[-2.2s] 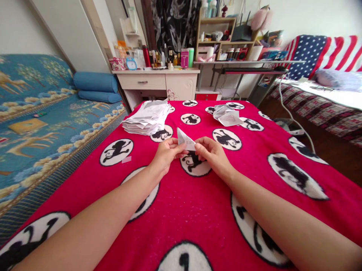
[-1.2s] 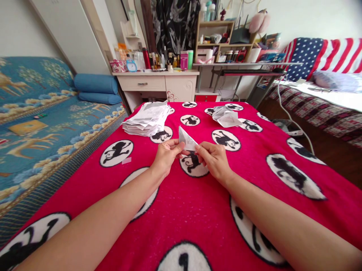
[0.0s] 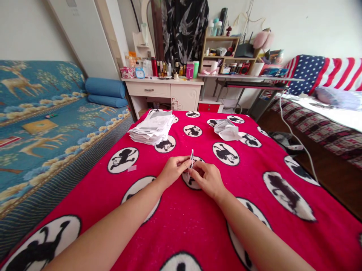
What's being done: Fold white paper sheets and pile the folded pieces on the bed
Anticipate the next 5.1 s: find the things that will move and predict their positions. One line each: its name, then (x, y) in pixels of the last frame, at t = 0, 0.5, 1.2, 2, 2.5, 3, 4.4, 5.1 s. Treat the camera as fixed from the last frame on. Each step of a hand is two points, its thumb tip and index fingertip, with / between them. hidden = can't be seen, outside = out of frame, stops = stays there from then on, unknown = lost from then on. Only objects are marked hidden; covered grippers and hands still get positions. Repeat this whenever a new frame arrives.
left hand: (192, 161)/(197, 158) (187, 167)/(197, 157) (191, 165)/(197, 169) (194, 162)/(189, 155) (196, 166)/(193, 160) (192, 163)/(189, 159) (191, 162)/(193, 156) (190, 166)/(193, 162)
right hand: (190, 169)/(193, 174) (197, 168)/(194, 165) (195, 161)/(198, 172) (193, 162)/(199, 168) (197, 160)/(198, 165) (191, 166)/(194, 170) (194, 162)/(196, 159) (194, 165)/(192, 162)

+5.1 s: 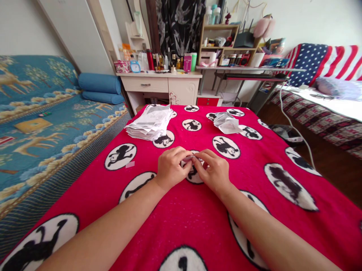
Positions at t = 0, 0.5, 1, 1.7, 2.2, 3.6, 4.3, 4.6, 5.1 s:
left hand: (190, 160)/(193, 156) (189, 160)/(194, 157) (189, 160)/(192, 157) (181, 158)/(184, 154) (187, 161)/(183, 157) (190, 164)/(190, 159) (187, 161)/(190, 158) (186, 157)/(187, 158) (192, 161)/(183, 161)
right hand: (194, 159)/(192, 156) (195, 159)/(192, 160) (196, 160)/(192, 158) (207, 154)/(202, 151) (210, 156)/(203, 155) (196, 161)/(195, 162) (197, 161)/(196, 161) (199, 159)/(196, 161) (199, 158)/(202, 165)

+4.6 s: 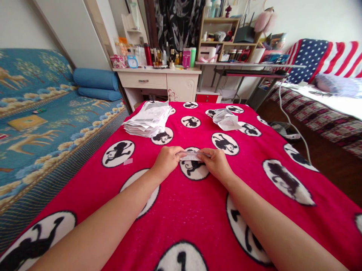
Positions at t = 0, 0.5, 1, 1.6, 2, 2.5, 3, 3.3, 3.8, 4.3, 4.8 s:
small white folded paper boat: (190, 156) (191, 161) (190, 157) (190, 151) (192, 150) (191, 153) (189, 151) (189, 151) (210, 139) (230, 125) (228, 132)
left hand: (185, 154)/(185, 155) (191, 158)/(182, 158) (185, 150)/(180, 155) (178, 148)/(179, 154) (183, 148)/(180, 146) (180, 152)/(180, 150) (179, 151)/(178, 145) (175, 151)/(179, 146) (171, 147)/(175, 145) stops
right hand: (198, 156)/(195, 157) (198, 155)/(201, 161) (197, 153)/(198, 159) (203, 150)/(200, 149) (197, 154)/(196, 148) (203, 154)/(199, 150) (203, 152)/(199, 150) (205, 151)/(200, 151) (223, 142)/(222, 140) (243, 128)/(243, 126) (236, 134)/(237, 132)

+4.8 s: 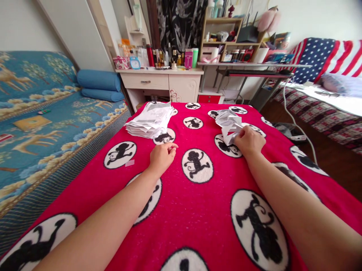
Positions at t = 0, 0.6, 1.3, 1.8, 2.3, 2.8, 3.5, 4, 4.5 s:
small white folded paper boat: (232, 134) (229, 133) (228, 129) (228, 126) (228, 130) (240, 138) stops
white paper sheet with gray printed bands: (155, 113) (155, 113) (155, 113) (155, 113) (155, 113) (152, 114) (155, 114) (220, 157) (217, 160)
left hand: (174, 149)/(177, 147) (175, 149)/(178, 147) (175, 149)/(178, 148) (175, 149)/(177, 148) (175, 149)/(178, 147) (157, 128)/(157, 120) (159, 125)/(158, 124) (206, 199)/(207, 201) (208, 198)/(206, 199)
right hand: (240, 135)/(241, 134) (235, 135)/(233, 131) (235, 132)/(232, 130) (237, 125)/(236, 127) (234, 132)/(234, 125) (212, 146)/(209, 145) (212, 145)/(211, 146) unknown

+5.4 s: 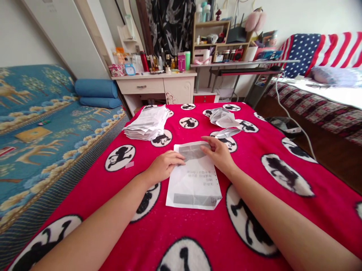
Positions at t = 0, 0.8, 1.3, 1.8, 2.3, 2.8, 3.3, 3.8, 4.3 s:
white paper sheet with gray printed bands: (193, 175) (188, 177) (198, 147) (197, 156) (194, 148) (185, 143) (189, 153) (185, 164) (185, 164)
left hand: (176, 163)/(187, 165) (175, 160)/(185, 163) (167, 145)/(174, 143) (181, 164)/(182, 148) (177, 155)/(168, 137) (181, 155)/(182, 158) (177, 153)/(177, 156) (174, 155)/(172, 158) (180, 162)/(178, 153)
right hand: (202, 147)/(200, 139) (212, 191)/(190, 174) (212, 145)/(217, 151) (208, 155)/(212, 140) (205, 150)/(205, 146) (188, 156)/(191, 152) (194, 175)/(205, 178) (189, 174)/(186, 170) (191, 168)/(187, 162)

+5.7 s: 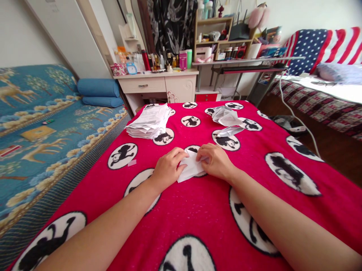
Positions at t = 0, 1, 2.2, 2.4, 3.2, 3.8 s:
white paper sheet with gray printed bands: (191, 165) (198, 171) (196, 170) (195, 170) (186, 146) (195, 141)
left hand: (186, 165)/(191, 159) (185, 171)/(197, 169) (189, 168)/(192, 158) (186, 172)/(190, 156) (191, 158)/(189, 150) (197, 168)/(195, 172)
right hand: (205, 161)/(198, 161) (210, 166)/(206, 161) (207, 166)/(207, 164) (208, 169)/(207, 163) (187, 155)/(187, 153) (199, 144)/(199, 147)

